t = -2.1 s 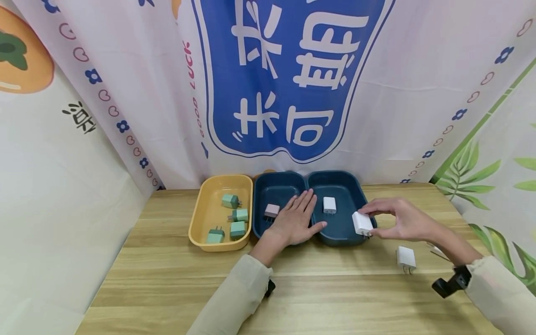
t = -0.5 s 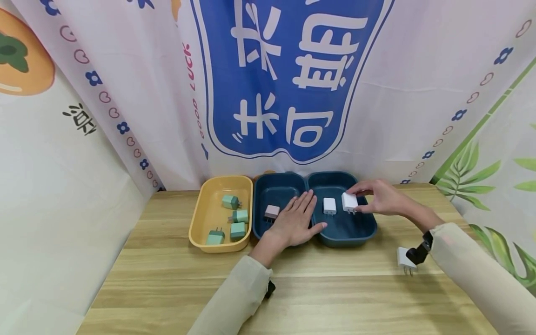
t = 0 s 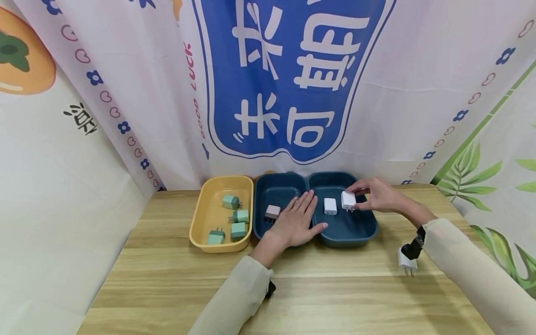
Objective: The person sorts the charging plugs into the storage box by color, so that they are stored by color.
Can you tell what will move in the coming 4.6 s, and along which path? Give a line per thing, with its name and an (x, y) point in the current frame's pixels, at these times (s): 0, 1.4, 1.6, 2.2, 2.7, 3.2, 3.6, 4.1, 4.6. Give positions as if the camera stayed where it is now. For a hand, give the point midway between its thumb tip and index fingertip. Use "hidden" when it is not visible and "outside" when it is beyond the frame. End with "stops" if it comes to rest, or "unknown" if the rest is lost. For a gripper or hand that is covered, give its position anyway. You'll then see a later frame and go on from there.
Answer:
right hand: (342, 201) (337, 199) (338, 199) (348, 202) (360, 206) (372, 217) (379, 230) (385, 242) (392, 252)

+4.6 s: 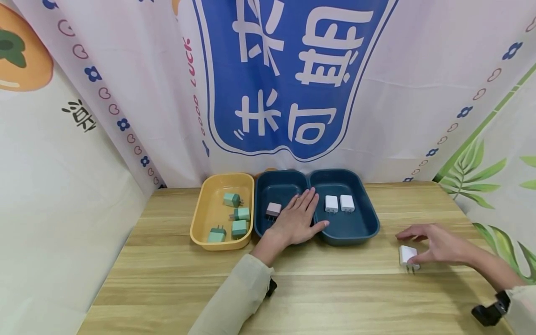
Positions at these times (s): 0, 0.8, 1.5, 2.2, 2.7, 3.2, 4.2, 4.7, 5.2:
white charging plug: (408, 256) (409, 256) (408, 254) (408, 241) (407, 230) (402, 222) (372, 211) (363, 211) (359, 212)
right hand: (394, 250) (398, 256) (398, 254) (399, 241) (396, 229) (391, 221) (363, 211) (354, 212) (350, 212)

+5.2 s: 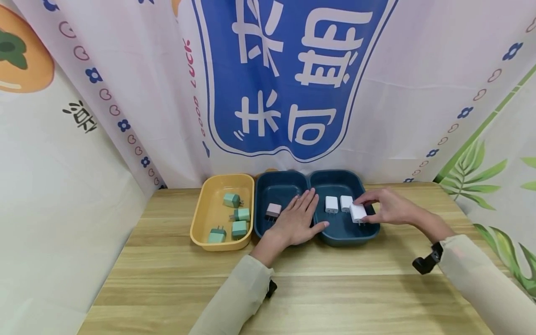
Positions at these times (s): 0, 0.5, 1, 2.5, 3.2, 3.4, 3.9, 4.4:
right hand: (350, 213) (346, 213) (345, 210) (385, 217) (411, 232) (416, 236) (427, 242) (432, 248)

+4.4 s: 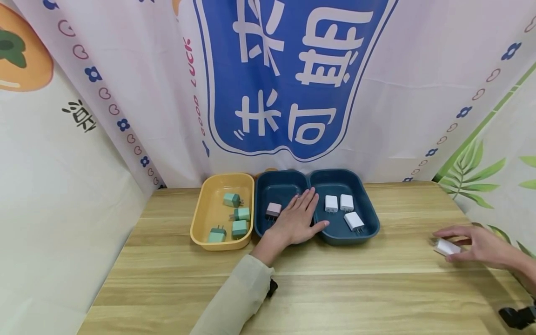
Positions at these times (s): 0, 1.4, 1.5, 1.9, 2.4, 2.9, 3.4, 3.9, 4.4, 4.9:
white charging plug: (447, 248) (442, 255) (441, 254) (436, 244) (428, 233) (419, 226) (410, 218) (397, 214) (385, 211) (367, 211)
right hand: (431, 246) (432, 255) (431, 254) (427, 245) (419, 234) (411, 227) (400, 220) (387, 216) (374, 212) (356, 212)

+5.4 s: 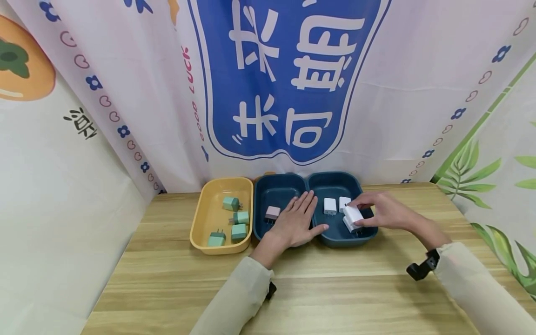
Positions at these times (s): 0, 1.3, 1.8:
white charging plug: (353, 216) (335, 219) (334, 225)
right hand: (343, 216) (327, 215) unknown

